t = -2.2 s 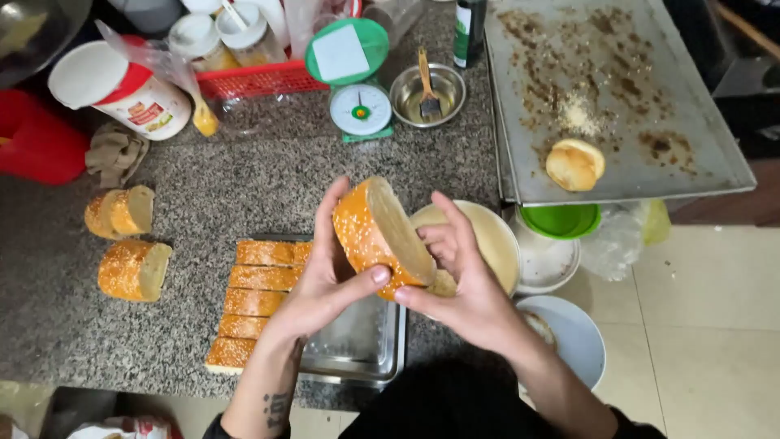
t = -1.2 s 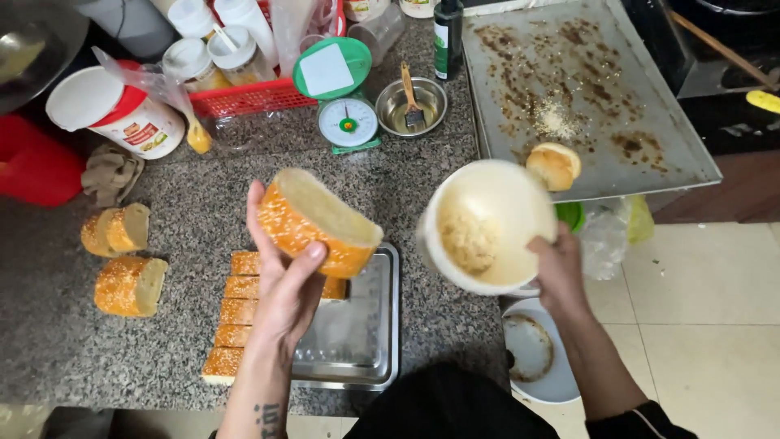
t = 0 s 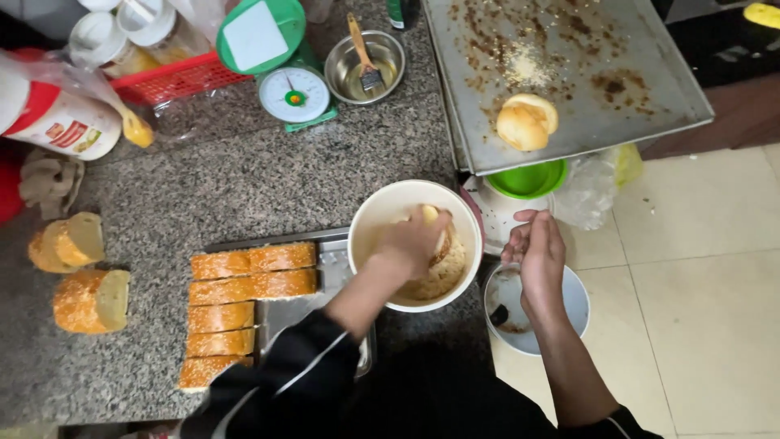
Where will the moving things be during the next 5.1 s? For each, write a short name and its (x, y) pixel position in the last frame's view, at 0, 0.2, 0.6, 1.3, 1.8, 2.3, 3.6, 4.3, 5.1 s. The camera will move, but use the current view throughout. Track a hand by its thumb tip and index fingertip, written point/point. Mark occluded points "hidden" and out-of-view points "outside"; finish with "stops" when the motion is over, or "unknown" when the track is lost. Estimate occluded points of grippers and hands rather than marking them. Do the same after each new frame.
sesame bread slice: (435, 234) (430, 228) (404, 240) (367, 255) (398, 236) (434, 256) (429, 250) (362, 237) (356, 262)
left hand: (413, 271)/(439, 228) (408, 266)/(438, 222) (405, 282)/(421, 212) (345, 290)/(341, 208) (368, 295)/(354, 207) (432, 331)/(446, 183) (413, 269)/(438, 232) (346, 270)/(338, 201) (338, 286)/(339, 217)
right hand: (548, 216)/(518, 219) (552, 213)/(523, 215) (541, 210)/(522, 209) (433, 247)/(403, 225) (417, 276)/(432, 206) (447, 251)/(431, 195) (520, 182)/(511, 181) (431, 225)/(425, 202) (416, 251)/(410, 244)

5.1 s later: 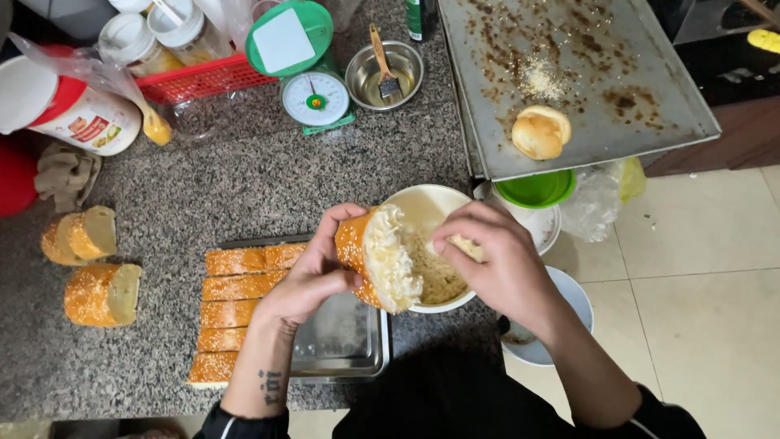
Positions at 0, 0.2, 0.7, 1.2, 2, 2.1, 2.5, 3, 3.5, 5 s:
sesame bread slice: (378, 257) (389, 263) (369, 257) (359, 258) (357, 264) (356, 266) (306, 301) (295, 331) (295, 307) (283, 309)
sesame bread slice: (116, 295) (116, 295) (116, 295) (116, 295) (116, 295) (116, 295) (116, 295) (116, 295) (116, 295) (109, 280)
left hand: (360, 279)/(362, 213) (374, 286)/(380, 217) (352, 279)/(351, 210) (337, 281)/(332, 211) (341, 286)/(332, 222) (336, 287)/(325, 222) (291, 331)/(261, 280) (289, 350)/(268, 328) (277, 328)/(267, 305) (102, 281)/(96, 311)
right hand: (439, 246)/(434, 239) (416, 247)/(405, 232) (422, 259)/(413, 249) (437, 266)/(427, 256) (397, 290)/(393, 283) (408, 275)/(405, 273) (413, 275)/(406, 257) (324, 325)/(335, 308) (316, 297)/(340, 296) (347, 261)/(348, 253)

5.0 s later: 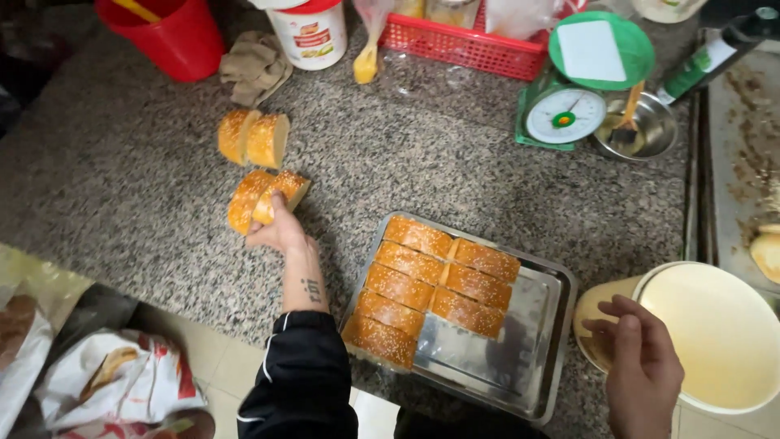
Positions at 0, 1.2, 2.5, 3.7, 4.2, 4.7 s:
sesame bread slice: (282, 198) outside (701, 326) (737, 350) (673, 320) outside
left hand: (279, 196)/(259, 221) outside (695, 365)/(724, 310) (674, 359)/(697, 294) (649, 346)/(650, 250) outside/(746, 318)
right hand: (632, 316)/(616, 303) outside outside outside (741, 379)/(733, 353) outside

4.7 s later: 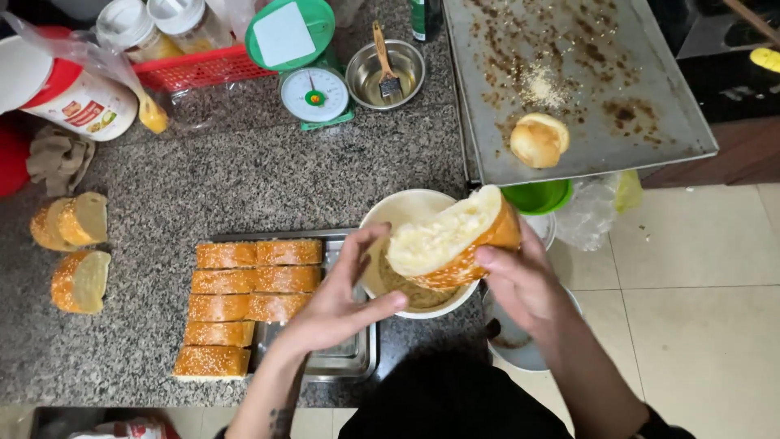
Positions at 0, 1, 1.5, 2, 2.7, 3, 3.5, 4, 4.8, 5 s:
sesame bread slice: (453, 240) (438, 244) (439, 262) (380, 239) (374, 241) (376, 243) (393, 256) (396, 276) (374, 278) (357, 267)
left hand: (413, 310)/(393, 231) (419, 278)/(440, 243) (419, 279)/(450, 240) (358, 272)/(356, 195) (350, 271)/(351, 198) (349, 273)/(348, 202) (367, 286)/(372, 213) (365, 297)/(377, 223) (346, 302)/(351, 230) (328, 298)/(325, 227)
right hand: (475, 254)/(475, 199) (529, 217)/(527, 218) (524, 216)/(517, 217) (435, 239)/(436, 218) (413, 274)/(409, 270) (449, 236)/(461, 218) (427, 228)/(419, 224) (427, 227)/(422, 220) (419, 263)/(435, 230) (409, 305)/(402, 283)

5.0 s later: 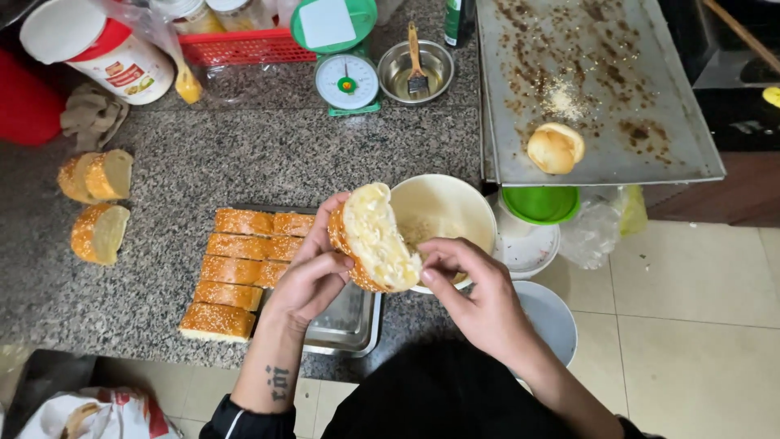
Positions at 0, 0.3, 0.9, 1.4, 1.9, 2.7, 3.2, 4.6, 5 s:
sesame bread slice: (375, 238) (370, 254) (349, 266) (284, 331) (287, 300) stops
sesame bread slice: (100, 233) (100, 233) (100, 233) (100, 233) (100, 233) (100, 233) (112, 226) (364, 220) (450, 197)
left hand: (345, 262)/(349, 197) (341, 279)/(342, 212) (327, 296)/(310, 228) (275, 348)/(252, 327) (273, 328)/(262, 299) (126, 291)/(120, 277) (89, 228)/(123, 251) (377, 251)/(324, 166) (455, 244)/(465, 164)
right hand: (424, 274)/(420, 251) (416, 269)/(413, 266) (405, 288)/(418, 251) (310, 336)/(326, 329) (308, 298)/(331, 301) (339, 280)/(340, 280) (362, 248)/(357, 249) (454, 255)/(468, 210) (470, 236)/(482, 239)

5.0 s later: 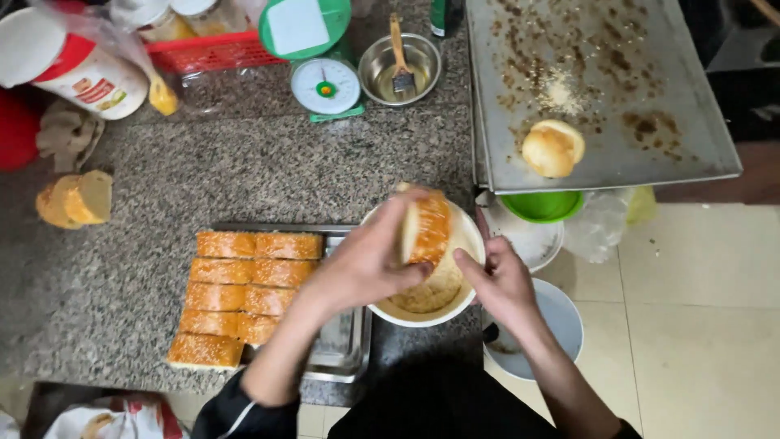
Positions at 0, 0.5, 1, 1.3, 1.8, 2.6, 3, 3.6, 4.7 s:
white plastic tub: (424, 262) (462, 224) (446, 245) (432, 247) stops
sesame bread slice: (424, 229) (291, 202) (408, 210) (448, 233) (446, 239) (393, 234) (390, 241) (461, 234) (449, 241)
left hand: (433, 279)/(440, 190) (319, 262)/(225, 142) (424, 265)/(409, 172) (432, 270)/(462, 221) (431, 262)/(450, 243) (364, 267)/(372, 186) (356, 277)/(364, 193) (411, 283)/(413, 237) (436, 275)/(454, 238)
right hand: (457, 255)/(471, 256) (515, 236)/(528, 234) (496, 241)/(494, 238) (528, 221)/(509, 236) (554, 233)/(528, 243) (467, 237)/(470, 225) (441, 262)/(450, 235) (504, 252)/(491, 198) (561, 213)/(549, 211)

